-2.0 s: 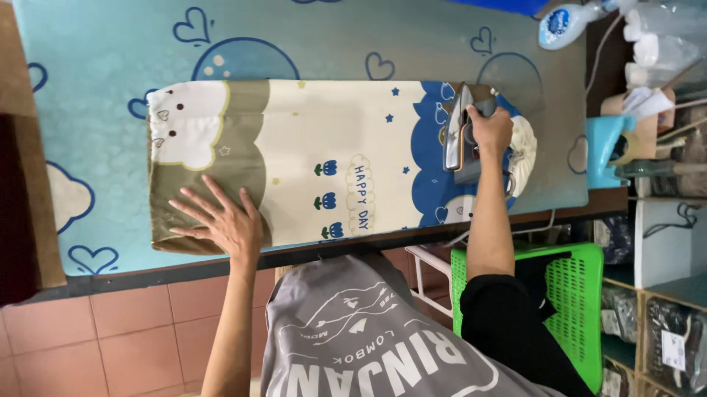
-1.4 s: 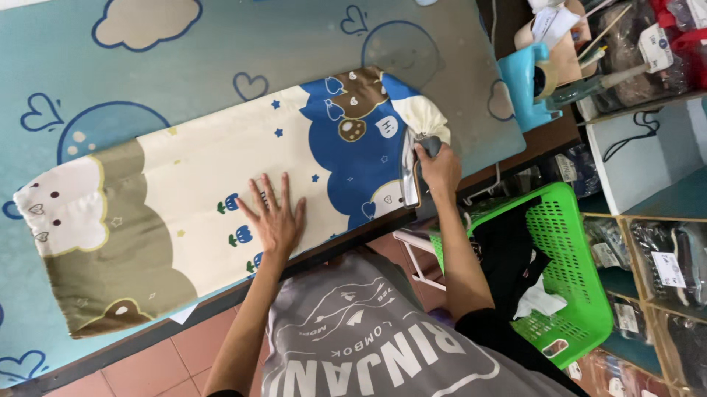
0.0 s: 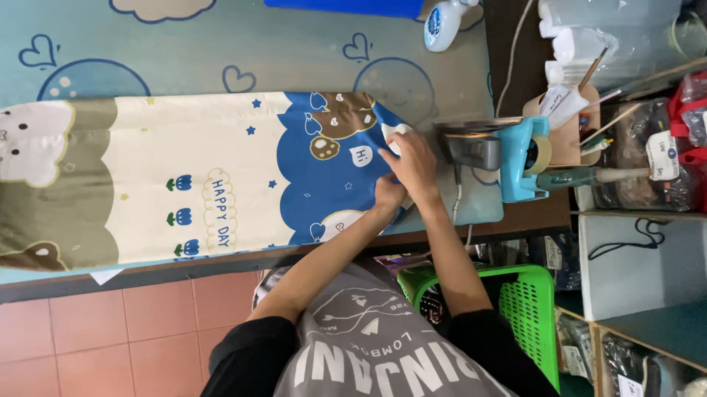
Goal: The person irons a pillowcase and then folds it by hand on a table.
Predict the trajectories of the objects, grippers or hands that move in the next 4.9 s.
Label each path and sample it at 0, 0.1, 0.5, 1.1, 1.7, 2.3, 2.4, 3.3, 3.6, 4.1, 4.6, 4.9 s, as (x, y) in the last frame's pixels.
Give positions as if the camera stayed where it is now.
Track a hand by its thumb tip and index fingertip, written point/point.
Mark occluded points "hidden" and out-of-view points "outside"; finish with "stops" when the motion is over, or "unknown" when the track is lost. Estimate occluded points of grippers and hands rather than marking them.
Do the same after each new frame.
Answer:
cream, blue and olive printed pillowcase: (199, 179) (191, 177) (165, 187) (109, 198) (81, 196) (151, 183) (185, 172) (275, 160) (258, 160) (268, 162) stops
left hand: (416, 179)/(401, 172) (412, 177)/(405, 174) (340, 187)/(332, 173) (52, 240)/(29, 233) (136, 214)/(125, 214) (263, 248)/(255, 246) (293, 244)/(282, 241) (190, 188)/(169, 193) (168, 184)/(176, 193) (248, 183)/(201, 162) (259, 139)/(231, 115) (311, 168)/(291, 144)
right hand: (378, 152)/(390, 143) (376, 148)/(395, 130) (333, 120)/(334, 98) (11, 166)/outside (139, 99)/(135, 86) (239, 97)/(245, 83) (273, 92)/(278, 76) (187, 137)/(168, 126) (169, 127)/(153, 127) (255, 144)/(252, 118) (327, 132)/(332, 105) (315, 188)/(320, 160)

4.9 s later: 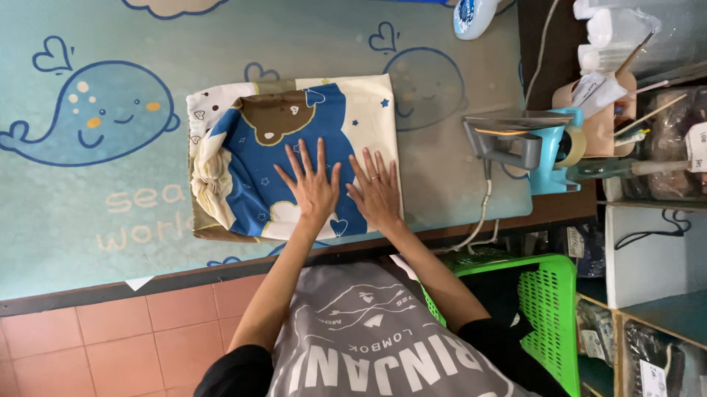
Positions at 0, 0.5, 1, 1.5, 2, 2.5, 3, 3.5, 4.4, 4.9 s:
grey clothes iron: (508, 137) (508, 137) (500, 102) (352, 122) (385, 107) (363, 190) (301, 212) (265, 210) (301, 129) (387, 121)
left hand: (341, 164)/(320, 140) (400, 211)/(392, 178) (350, 170)/(334, 144) (307, 171)/(275, 157) (313, 169)/(277, 154) (285, 186)/(269, 164) (219, 187)/(180, 181) (214, 188)/(194, 178) (218, 163)/(204, 152) (351, 197)/(339, 168)
right hand: (346, 184)/(350, 156) (447, 178)/(468, 166) (492, 125)/(515, 122) (331, 121)/(356, 108) (368, 94)/(396, 93) (341, 195)/(362, 183) (274, 222)/(299, 209) (246, 222)/(264, 206) (286, 121)/(315, 122) (386, 105)/(408, 115)

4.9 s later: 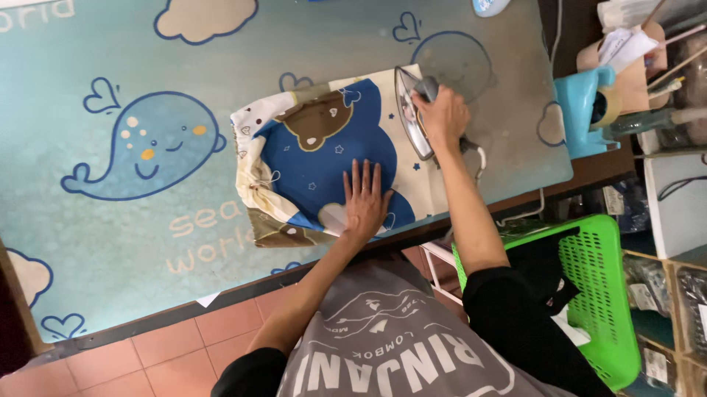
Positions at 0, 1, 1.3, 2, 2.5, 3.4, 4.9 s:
grey clothes iron: (418, 110) (522, 90) (524, 94) (524, 94) (524, 94) (524, 94) (526, 88)
cream, blue and olive printed pillowcase: (337, 158) (337, 158) (335, 169) (307, 186) (277, 189) (279, 177) (279, 177)
left hand: (392, 190)/(378, 164) (446, 217)/(446, 195) (446, 212)/(439, 201) (340, 257)/(337, 251) (237, 272)/(240, 267) (287, 182)/(251, 167) (373, 161)/(355, 140)
right hand: (414, 95)/(436, 101) (520, 101)/(525, 101) (427, 116)/(435, 106) (299, 76)/(306, 77) (196, 120)/(207, 117) (240, 162)/(215, 156) (511, 109)/(547, 106)

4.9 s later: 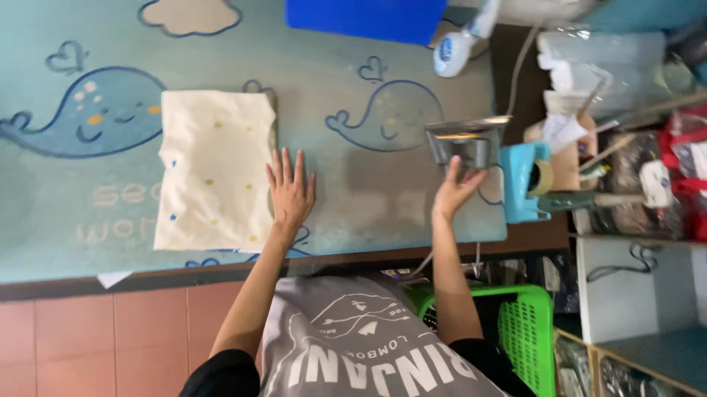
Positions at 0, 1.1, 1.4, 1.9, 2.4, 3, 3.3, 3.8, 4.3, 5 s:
grey clothes iron: (466, 141) (209, 124) (246, 115) (194, 178) (229, 232) (230, 178) (254, 158) (221, 152) (206, 181) (344, 140)
left hand: (315, 176)/(301, 151) (242, 202)/(195, 168) (243, 207)/(197, 171) (151, 233)/(122, 218) (220, 169)/(216, 141) (207, 187)/(190, 161) (226, 193)/(187, 159) (220, 214)/(182, 191) (146, 229)/(126, 208) (239, 204)/(241, 180)
right hand: (453, 158)/(486, 163) (189, 115)/(214, 110) (228, 98)/(259, 101) (169, 179)/(196, 169) (211, 255)/(225, 237) (211, 162)/(245, 154) (238, 142)/(273, 137) (191, 145)/(217, 135) (177, 183)/(199, 172) (344, 143)/(360, 148)

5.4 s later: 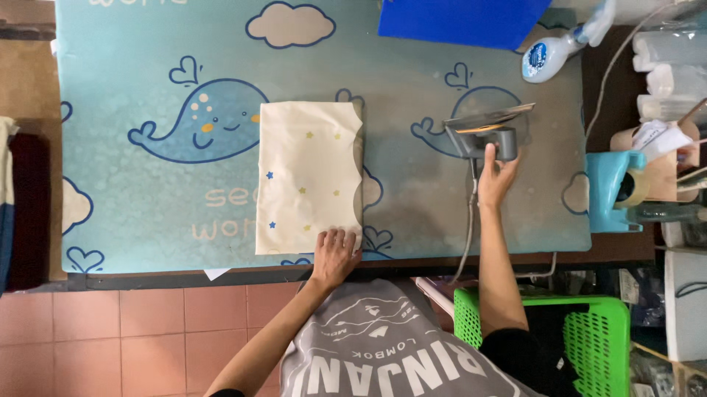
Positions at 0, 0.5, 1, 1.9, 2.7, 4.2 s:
grey clothes iron: (486, 130) (486, 133) (486, 133) (486, 133) (341, 121) (316, 215)
cream, blue and olive printed pillowcase: (309, 176) (308, 172) (358, 167) (324, 164) stops
left hand: (359, 247)/(352, 235) (347, 243)/(342, 236) (302, 240)/(299, 239) (343, 214)/(325, 173) (336, 209)/(283, 188) (248, 197)/(244, 178)
right hand: (491, 145)/(513, 139) (352, 121)/(359, 123) (324, 76)/(332, 82) (425, 166)/(443, 154) (323, 116)/(353, 113) (302, 230)/(316, 215)

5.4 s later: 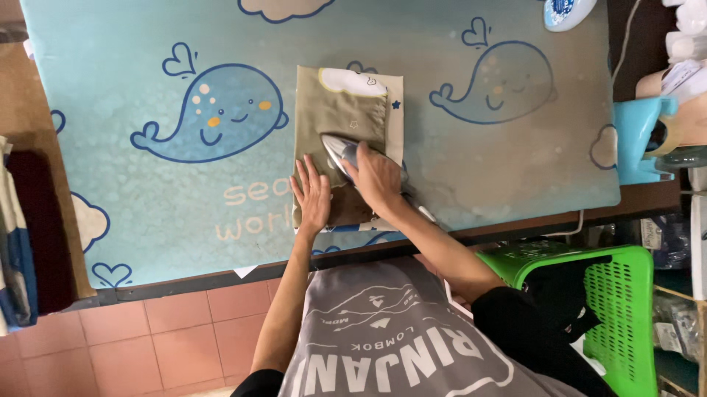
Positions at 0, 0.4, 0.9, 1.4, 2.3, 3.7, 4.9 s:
grey clothes iron: (356, 165) (423, 131) (412, 151) (596, 98) (600, 102) hidden hidden
cream, blue and olive printed pillowcase: (348, 149) (348, 149) (348, 149) (348, 149) (348, 149) (233, 190) outside
left hand: (325, 177)/(312, 158) (361, 180)/(338, 154) (381, 184)/(369, 153) (418, 228)/(412, 188) (377, 203)/(365, 185) (187, 244)/(192, 237) outside
right hand: (341, 164)/(361, 151) (414, 115)/(441, 116) (406, 132)/(423, 141) (607, 111)/(623, 108) (405, 118)/(385, 108) (227, 115)/(227, 99) outside

